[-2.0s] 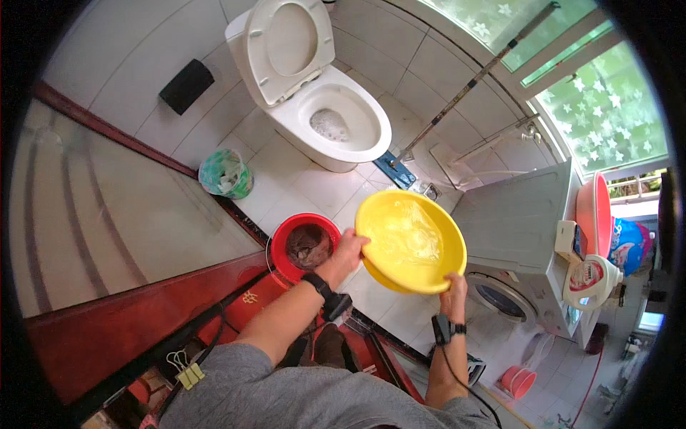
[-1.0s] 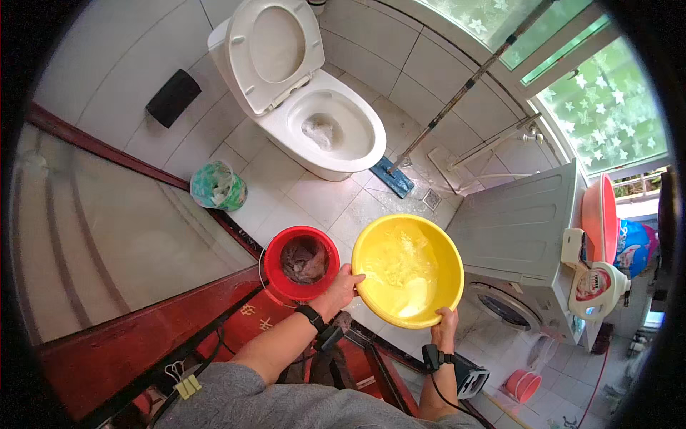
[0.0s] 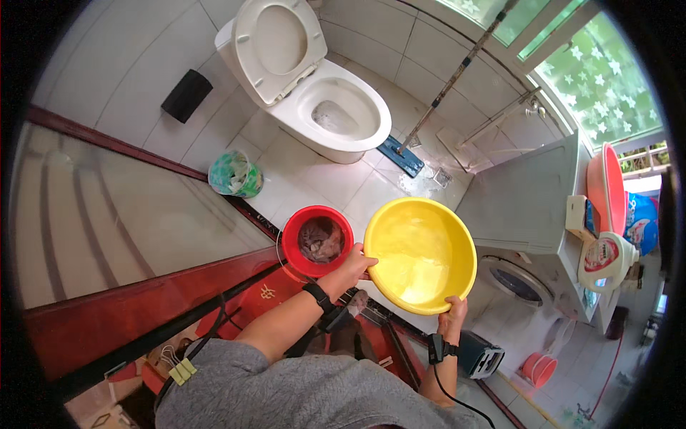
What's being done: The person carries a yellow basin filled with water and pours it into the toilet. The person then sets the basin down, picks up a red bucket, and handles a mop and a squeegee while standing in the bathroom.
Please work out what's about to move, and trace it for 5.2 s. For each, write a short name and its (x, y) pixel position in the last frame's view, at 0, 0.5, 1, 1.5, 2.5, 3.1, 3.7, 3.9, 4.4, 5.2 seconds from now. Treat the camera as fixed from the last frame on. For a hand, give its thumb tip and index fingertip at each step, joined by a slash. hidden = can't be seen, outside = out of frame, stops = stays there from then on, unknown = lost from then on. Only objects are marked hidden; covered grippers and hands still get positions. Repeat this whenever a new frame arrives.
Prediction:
yellow plastic basin: (420, 255) (419, 264) (420, 102) (410, 37) (437, 126) (426, 117) (432, 249) (435, 202) (495, 136) (434, 315)
left hand: (377, 259)/(373, 249) (379, 259)/(384, 252) (323, 260)/(324, 254) (294, 277)/(295, 269) (281, 294)/(282, 291) (269, 298)/(268, 293) (262, 307)/(256, 299) (256, 303)/(247, 295) (256, 305)/(246, 297) (281, 304)/(272, 295)
right hand: (450, 298)/(456, 287) (448, 302)/(452, 294) (463, 92)/(460, 93) (455, 62)/(458, 61) (486, 132)/(488, 134) (466, 134)/(466, 130) (464, 254)/(464, 251) (473, 197)/(473, 198) (509, 147)/(513, 147) (443, 333)/(445, 334)

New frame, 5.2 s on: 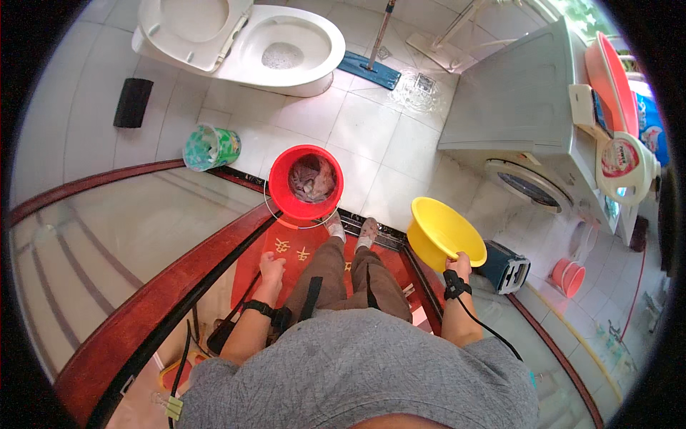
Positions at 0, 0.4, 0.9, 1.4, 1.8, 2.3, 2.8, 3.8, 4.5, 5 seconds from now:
yellow plastic basin: (445, 234) (445, 229) (458, 245) (450, 253) (418, 230) (432, 224) (456, 218) (451, 210) stops
left hand: (282, 259)/(273, 252) (275, 257)/(270, 252) (286, 224)/(284, 223) (280, 223)/(278, 222) (277, 237)/(274, 234) (304, 236)/(296, 230) (297, 241)/(293, 238) (290, 228)/(292, 228) (302, 230)/(299, 232) (313, 213)/(309, 209)
right hand: (459, 253)/(461, 252) (462, 253)/(463, 252) (464, 274)/(465, 272) (464, 275)/(463, 272) (437, 246)/(438, 245) (441, 237)/(441, 236) (455, 231)/(455, 235) (431, 227)/(429, 226) (409, 242)/(407, 244) (453, 245)/(449, 247)

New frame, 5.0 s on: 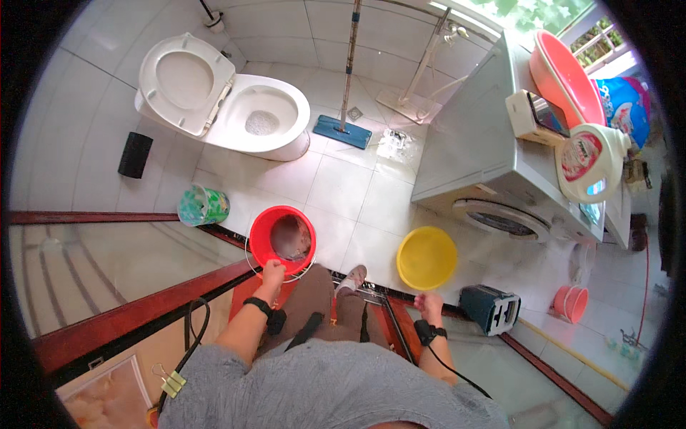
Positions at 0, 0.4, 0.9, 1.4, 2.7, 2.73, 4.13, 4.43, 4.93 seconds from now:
blue flat mop: (352, 48) (352, 48) (352, 48) (352, 48) (352, 48) (352, 48) (319, 16) (268, 24) (264, 48)
white squeegee mop: (426, 59) (426, 59) (426, 59) (426, 59) (415, 63) (416, 63) (424, 77) (398, 53) (287, 46)
left hand: (284, 266)/(281, 263) (293, 250)/(290, 247) (278, 231)/(277, 231) (275, 212)/(273, 211) (301, 202)/(298, 202) (301, 202)/(299, 201) (338, 3)/(334, 11) outside/(298, 6) (278, 31)/(280, 39)
right hand: (425, 291)/(422, 293) (449, 262)/(448, 263) (431, 88)/(433, 92) (448, 68)/(453, 69) (426, 21)/(430, 22) (424, 23)/(428, 25) (449, 28)/(447, 35) (405, 4)/(404, 11) (279, 5)/(284, 12)

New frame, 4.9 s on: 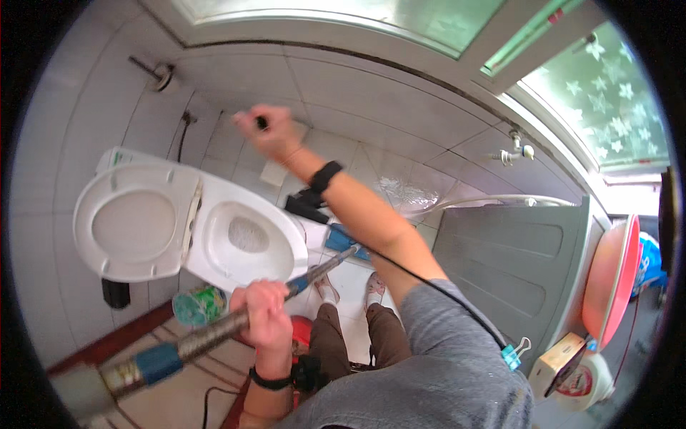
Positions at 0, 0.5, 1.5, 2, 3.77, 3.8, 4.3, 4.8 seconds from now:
blue flat mop: (241, 319) (262, 311) (245, 320) (243, 309) (244, 282) (242, 282) (213, 266) (184, 256)
white squeegee mop: (268, 145) (304, 153) (438, 218) (457, 236) (448, 224) (443, 222) (421, 264) (443, 268)
left hand: (254, 293)/(263, 309) (256, 305)/(264, 314) (251, 301)/(258, 312) (251, 284)/(256, 300) (210, 257)/(235, 288) (208, 257)/(233, 287) (186, 238)/(210, 267) (136, 227)/(171, 259)
right hand: (238, 121)/(251, 129) (310, 156)/(320, 159) (477, 219)/(477, 234) (508, 211)/(498, 226) (488, 215)/(480, 228) (482, 214)/(473, 227) (445, 276)/(442, 282) (491, 240)/(482, 255)

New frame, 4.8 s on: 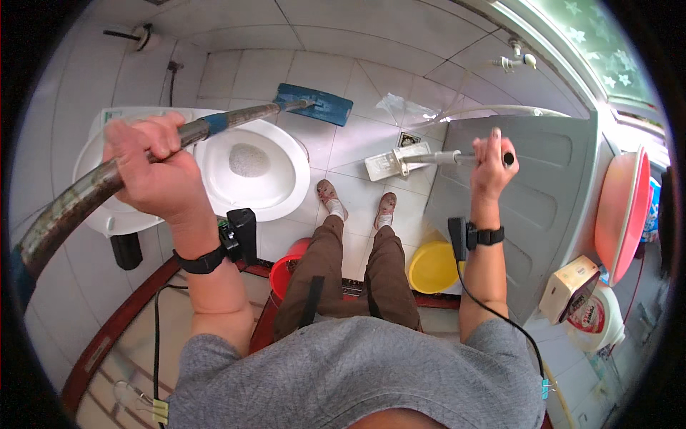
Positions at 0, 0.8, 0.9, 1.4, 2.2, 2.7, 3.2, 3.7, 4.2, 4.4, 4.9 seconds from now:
blue flat mop: (163, 145) (172, 100) (160, 100) (90, 135) (88, 132) (129, 92) (173, 82) (173, 91) (173, 108) stops
white squeegee mop: (445, 158) (361, 109) (373, 123) (383, 119) (265, 90) (373, 133) (434, 130) (431, 108) (424, 104) stops
left hand: (115, 124)/(151, 151) (132, 83)/(165, 102) (128, 82)/(159, 99) (52, 138)/(86, 143) (48, 143)/(77, 144) (118, 67)/(139, 83) (174, 55)/(187, 73) (180, 64)/(190, 81) (180, 81)/(188, 95) stops
right hand: (494, 133)/(486, 150) (369, 136)/(380, 143) (389, 154)/(396, 159) (400, 103)/(407, 123) (277, 99)/(287, 102) (398, 151)/(402, 153) (480, 122)/(475, 136) (483, 105)/(475, 115) (471, 94)/(464, 104) stops

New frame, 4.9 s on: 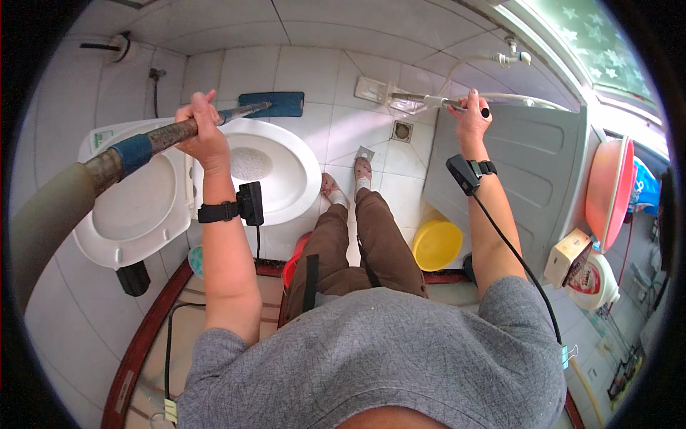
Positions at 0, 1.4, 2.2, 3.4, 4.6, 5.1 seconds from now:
blue flat mop: (193, 127) (199, 124) (204, 112) (221, 107) (229, 9) (206, 11)
white squeegee mop: (433, 101) (426, 115) (396, 102) (468, 105) (482, 89) (484, 81)
left hand: (201, 95)/(207, 107) (210, 94)/(215, 98) (213, 87)/(219, 97) (207, 94)/(218, 108) outside/(239, 5) outside/(214, 4)
right hand: (474, 91)/(467, 100) (442, 116)/(442, 129) (388, 94)/(396, 109) (491, 122)/(486, 132) (504, 105)/(498, 115) (505, 99)/(499, 107)

